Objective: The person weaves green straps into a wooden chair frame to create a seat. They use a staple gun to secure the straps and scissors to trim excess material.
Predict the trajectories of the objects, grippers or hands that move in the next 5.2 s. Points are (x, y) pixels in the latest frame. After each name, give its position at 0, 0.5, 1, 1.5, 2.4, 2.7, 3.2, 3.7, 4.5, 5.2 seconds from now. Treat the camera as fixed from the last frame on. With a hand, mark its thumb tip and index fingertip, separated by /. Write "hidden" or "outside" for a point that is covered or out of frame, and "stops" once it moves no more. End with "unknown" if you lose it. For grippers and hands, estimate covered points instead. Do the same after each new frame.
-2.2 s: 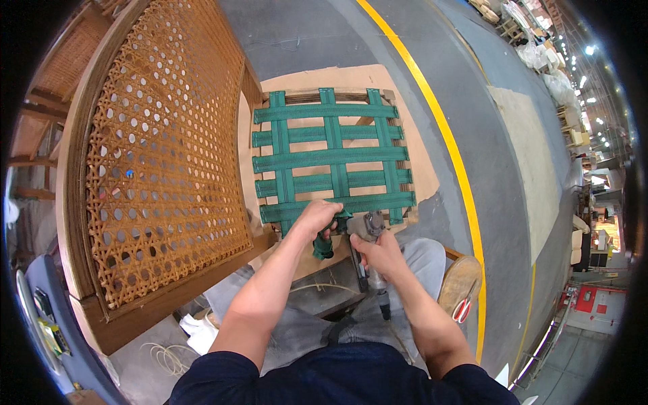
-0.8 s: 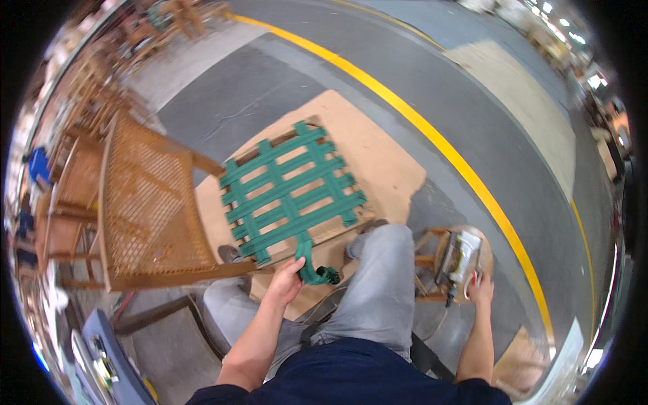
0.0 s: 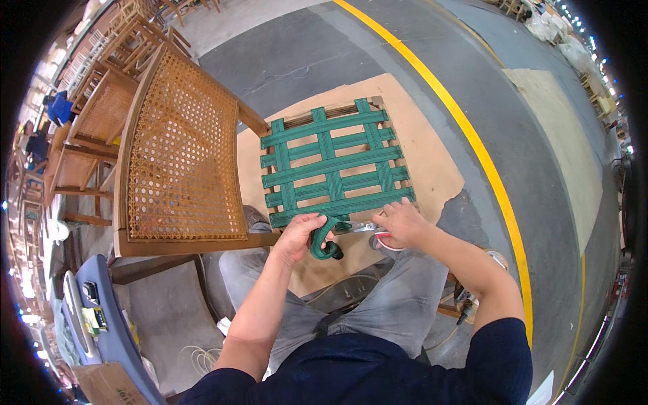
red and white handled scissors: (373, 232) (450, 244) (486, 306) stops
green webbing strap: (324, 238) (312, 230) (339, 253) (345, 240) (335, 275) (331, 254) (321, 274) (313, 243) (304, 212) (302, 195)
left hand: (325, 215)/(331, 222) (296, 223)/(306, 218) (330, 260)/(347, 250) (329, 256)/(327, 234) (330, 293)/(334, 291) (306, 252)/(309, 235) (307, 237)/(308, 226) (307, 220)/(310, 209) (290, 200)/(293, 194) (284, 177)/(292, 175)
right hand: (380, 241)/(378, 221) (438, 241)/(453, 226) (479, 299)/(491, 290) (361, 245)/(355, 240) (342, 226)/(334, 231) (329, 248)/(324, 252) (329, 301)/(327, 302) (331, 215)/(330, 208) (299, 178)/(302, 175) (300, 173)/(301, 167)

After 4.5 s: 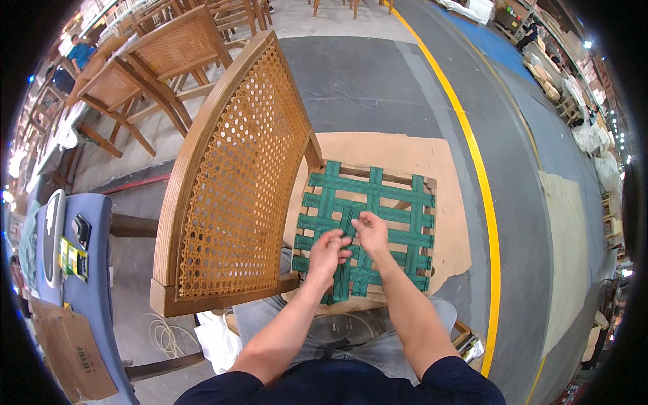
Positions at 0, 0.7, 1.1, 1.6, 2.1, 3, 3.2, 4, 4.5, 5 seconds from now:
grey pneumatic staple gun: (471, 349) (471, 349) (471, 349) (471, 349) (471, 349) (471, 349) (471, 349) (471, 349) (474, 348) (387, 180)
green webbing strap: (343, 253) (347, 236) (348, 226) (354, 222) (354, 229) (352, 226) (347, 233) (328, 229) (341, 240) (350, 236)
left hand: (339, 240)/(340, 233) (339, 213)/(344, 212) (336, 195)/(347, 191) (334, 209)/(332, 196) (357, 193)/(356, 195) (354, 176)/(354, 166) (355, 184)/(353, 169) (349, 172)/(349, 156) (355, 178)/(353, 162) (361, 179)/(360, 163)
right hand: (351, 219)/(354, 217) (352, 214)/(355, 208) (357, 202)/(363, 202) (362, 187)/(364, 189) (366, 195)/(366, 192) (363, 168)/(364, 168) (358, 169)/(359, 169) (474, 363)/(475, 365) (476, 340)/(488, 334) (382, 159)/(384, 168)

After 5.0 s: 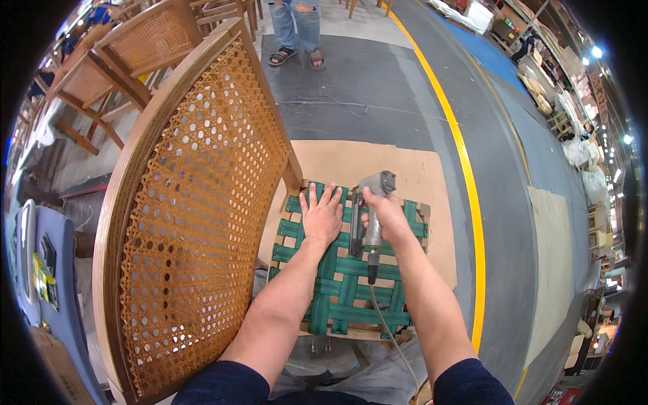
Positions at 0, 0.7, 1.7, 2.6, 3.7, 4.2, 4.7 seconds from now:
grey pneumatic staple gun: (371, 211) (351, 210) (345, 214) (363, 212) (448, 379) (435, 390) (435, 390)
green webbing strap: (327, 268) (324, 271) (331, 285) (338, 274) (311, 317) (326, 297) (320, 332)
left hand: (341, 205)/(340, 187) (328, 206)/(322, 191) (332, 228)/(327, 228) (335, 223)/(331, 223) (321, 305)/(314, 297) (327, 295)/(317, 292) (326, 345)/(319, 344)
right hand: (366, 187)/(368, 195) (344, 184)/(347, 190) (335, 190)/(340, 197) (354, 192)/(358, 199) (469, 368)/(461, 366) (455, 374)/(460, 371) (326, 321)/(335, 316)

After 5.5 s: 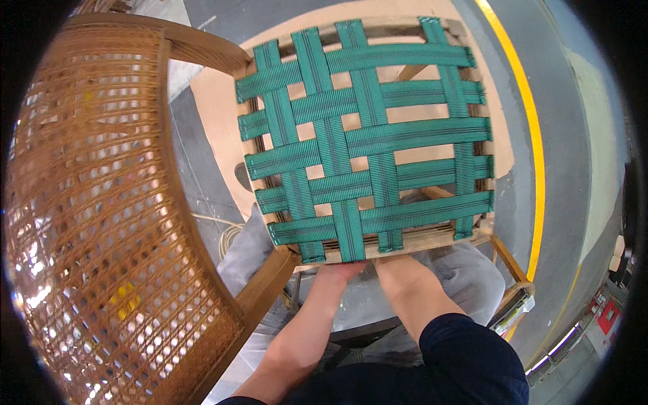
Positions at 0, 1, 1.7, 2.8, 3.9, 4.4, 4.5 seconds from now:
grey pneumatic staple gun: (511, 309) (513, 302) (475, 337) (377, 297) (395, 294) (381, 295) (374, 298)
green webbing strap: (349, 238) (338, 217) (361, 209) (358, 213) (352, 226) (352, 229) (349, 231)
left hand: (344, 226)/(358, 223) (338, 186)/(347, 189) (350, 190)/(356, 189) (360, 201)/(373, 201) (342, 197)/(359, 205) stops
right hand: (338, 227)/(350, 221) (517, 298)/(522, 301) (473, 316)/(477, 301) (359, 271)/(366, 278) (377, 266)/(384, 267) (365, 265)/(373, 272) (357, 266)/(365, 272)

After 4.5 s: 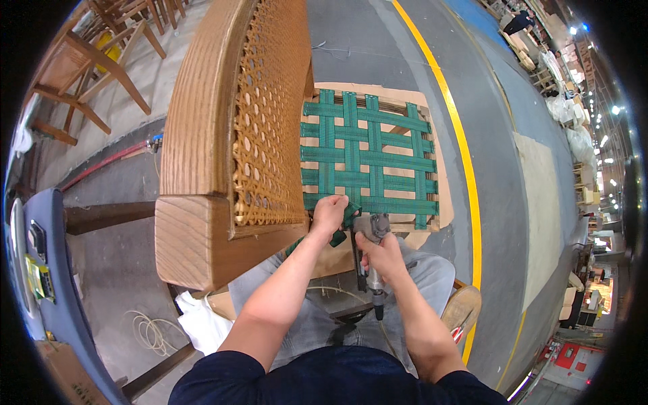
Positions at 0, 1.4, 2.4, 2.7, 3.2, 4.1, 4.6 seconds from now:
grey pneumatic staple gun: (371, 247) (465, 309) stops
red and white handled scissors: (459, 330) (451, 333) (389, 238) (383, 235) (477, 345) (466, 336) (466, 336)
green webbing strap: (344, 221) (334, 248) (340, 238) (346, 235) (335, 250) (361, 289) (381, 253)
left hand: (347, 193)/(353, 202) (342, 225)/(338, 214) (350, 205)/(355, 214) (351, 206)/(355, 213) (325, 211)/(337, 213) (371, 268)/(369, 269) (379, 226)/(388, 233)
right hand: (356, 232)/(359, 241) (455, 321)/(456, 319) (389, 248)/(392, 227) (377, 241)/(380, 224) (468, 336)/(477, 337) (483, 306)/(492, 301) (432, 238)/(436, 228)

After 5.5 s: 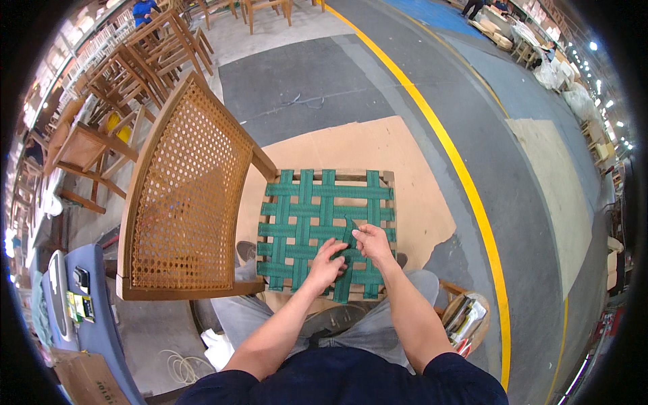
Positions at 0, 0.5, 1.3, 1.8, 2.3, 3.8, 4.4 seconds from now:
grey pneumatic staple gun: (467, 320) (467, 320) (467, 320) (467, 320) (467, 320) (466, 322) (375, 181)
green webbing strap: (346, 258) (344, 244) (347, 238) (346, 233) (343, 227) (342, 243) (344, 237)
left hand: (341, 258)/(343, 245) (346, 221)/(349, 221) (345, 224)/(345, 218) (346, 193)/(346, 199) (341, 193)/(339, 187) (350, 185)/(346, 168) (354, 186)/(350, 169)
right hand: (352, 230)/(354, 232) (363, 204)/(364, 204) (353, 207)/(355, 212) (354, 198)/(355, 195) (354, 187)/(353, 185) (466, 315)/(479, 310) (369, 169)/(373, 172)

